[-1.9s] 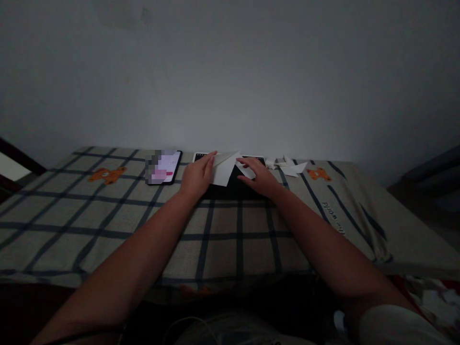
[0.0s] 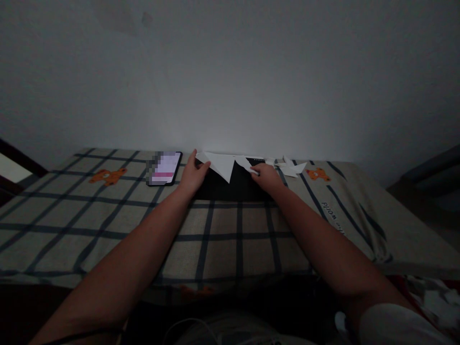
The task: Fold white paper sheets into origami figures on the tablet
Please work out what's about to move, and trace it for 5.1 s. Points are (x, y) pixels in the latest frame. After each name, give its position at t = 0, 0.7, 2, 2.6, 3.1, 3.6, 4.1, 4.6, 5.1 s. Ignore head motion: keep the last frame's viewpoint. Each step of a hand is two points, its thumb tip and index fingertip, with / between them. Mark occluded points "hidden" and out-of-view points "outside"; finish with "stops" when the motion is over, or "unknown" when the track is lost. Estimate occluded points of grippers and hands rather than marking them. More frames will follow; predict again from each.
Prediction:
small white paper strip: (246, 165) (232, 170) stops
left hand: (210, 162)/(197, 149) (223, 160)/(226, 166) (232, 178)/(232, 180) (231, 175)/(226, 181) (228, 173)/(224, 179) (226, 169)/(226, 172) (223, 167)/(224, 169) (228, 173)/(227, 174) (225, 170)/(226, 172)
right hand: (252, 174)/(248, 170) (236, 178)/(229, 168) (239, 172)/(240, 163) (240, 169)/(240, 167) (240, 173)/(238, 170) (241, 173)/(238, 171) stops

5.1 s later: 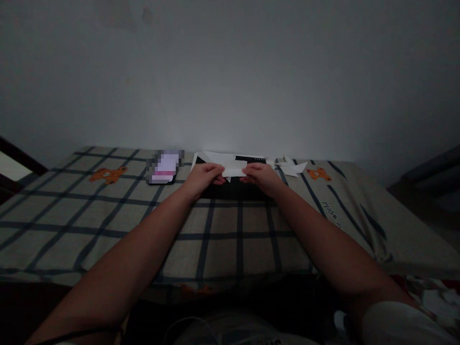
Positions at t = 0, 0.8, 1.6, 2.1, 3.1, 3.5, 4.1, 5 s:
small white paper strip: (234, 170) (234, 172) (234, 174) (234, 179) (234, 180) (236, 176) (233, 184) (235, 179)
left hand: (225, 169)/(226, 171) (228, 171)/(228, 169) (229, 173)/(228, 174) (232, 178)/(232, 181) (231, 178)/(231, 181) (231, 175)/(231, 177) (233, 179)/(232, 180) (232, 176)/(232, 174)
right hand: (242, 171)/(242, 171) (243, 171)/(241, 169) (241, 174)/(238, 171) (239, 178)/(238, 180) (237, 178)/(236, 179) (241, 171)/(238, 172) stops

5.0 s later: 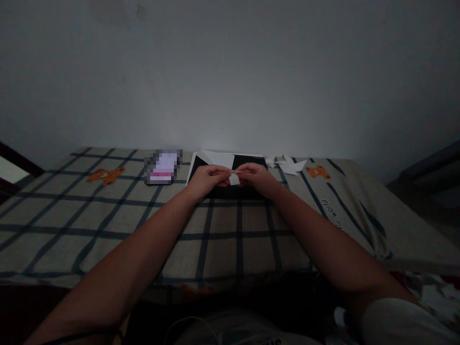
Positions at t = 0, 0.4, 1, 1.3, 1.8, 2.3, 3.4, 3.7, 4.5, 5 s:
small white paper strip: (234, 178) (236, 180) (233, 179) (233, 179) (233, 181) (233, 181) (236, 179) (236, 176) (234, 171) (242, 163)
left hand: (231, 175)/(231, 173) (232, 174)/(233, 176) (232, 179)/(231, 173) (233, 177)/(233, 174) (233, 178)/(231, 179) (233, 177)/(232, 182) (236, 178)/(235, 182) (237, 182)/(237, 183) (232, 174)/(234, 177) (230, 170)/(231, 176)
right hand: (238, 175)/(236, 174) (238, 176)/(235, 175) (236, 175)/(233, 174) (236, 176)/(233, 175) (235, 177)/(233, 177) (235, 178)/(236, 179) (237, 174)/(236, 175) (238, 170)/(238, 171) (235, 179)/(231, 169) (246, 165)/(243, 164)

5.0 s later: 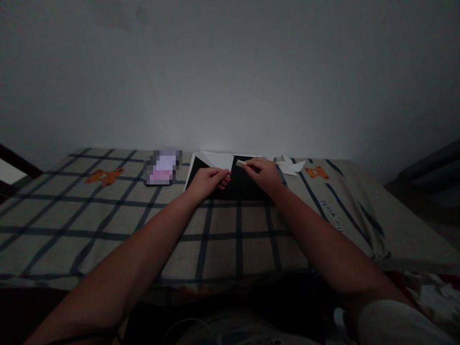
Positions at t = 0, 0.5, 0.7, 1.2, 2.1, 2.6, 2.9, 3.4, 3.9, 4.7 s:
large white paper sheet: (220, 161) (220, 161) (220, 163) (218, 166) (225, 160) (227, 155) (228, 156) (226, 160) (231, 174) (231, 173)
small white paper strip: (241, 164) (270, 161) (269, 162) hidden hidden hidden hidden (268, 162) stops
left hand: (229, 171)/(230, 176) (220, 170)/(213, 181) (219, 170)/(213, 179) (212, 171)/(210, 178) (216, 166)/(216, 170) (212, 162)/(214, 161) (211, 165)/(213, 161) (223, 166)/(221, 160) (222, 168)/(221, 164) (227, 173)/(225, 173)
right hand: (245, 166)/(242, 165) (274, 160)/(273, 160) (273, 161)/(273, 162) (260, 163)/(255, 160) (246, 173)/(241, 168) (245, 172)/(241, 171) (246, 168)/(243, 168) (244, 168)/(243, 168) (240, 168)/(239, 172) (237, 172)/(237, 176)

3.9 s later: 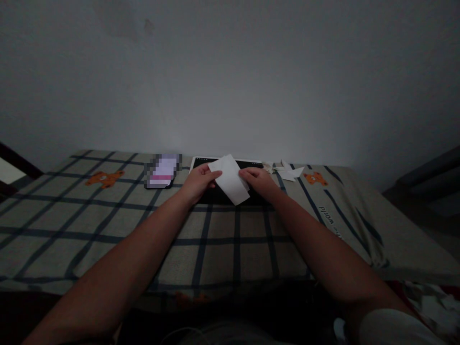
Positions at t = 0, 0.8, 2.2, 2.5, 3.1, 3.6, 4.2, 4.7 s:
left hand: (222, 172)/(221, 168) (227, 177)/(225, 177) (226, 176)/(226, 180) (223, 171)/(225, 175) (222, 169)/(223, 172) (223, 171)/(224, 173) (227, 177)/(227, 181) (224, 172)/(222, 176)

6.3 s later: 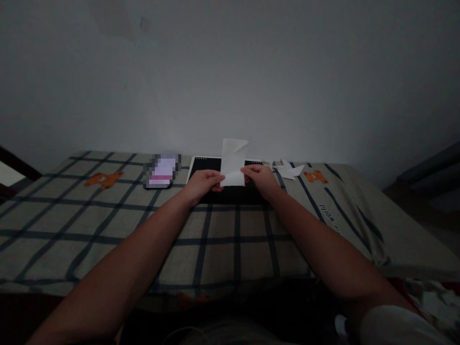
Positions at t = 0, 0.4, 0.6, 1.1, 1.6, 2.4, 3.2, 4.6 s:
large white paper sheet: (234, 163) (236, 161) (233, 167) (228, 172) (228, 175) (230, 187) (231, 186) (233, 185)
left hand: (227, 178)/(226, 179) (228, 180)/(227, 183) (224, 172)/(224, 173) (221, 171)/(220, 173) (222, 171)/(220, 174) (223, 170)/(222, 174) (218, 168)/(218, 168) (223, 172)/(222, 173)
right hand: (242, 169)/(241, 171) (244, 168)/(243, 170) (242, 172)/(241, 173) (238, 178)/(238, 180) stops

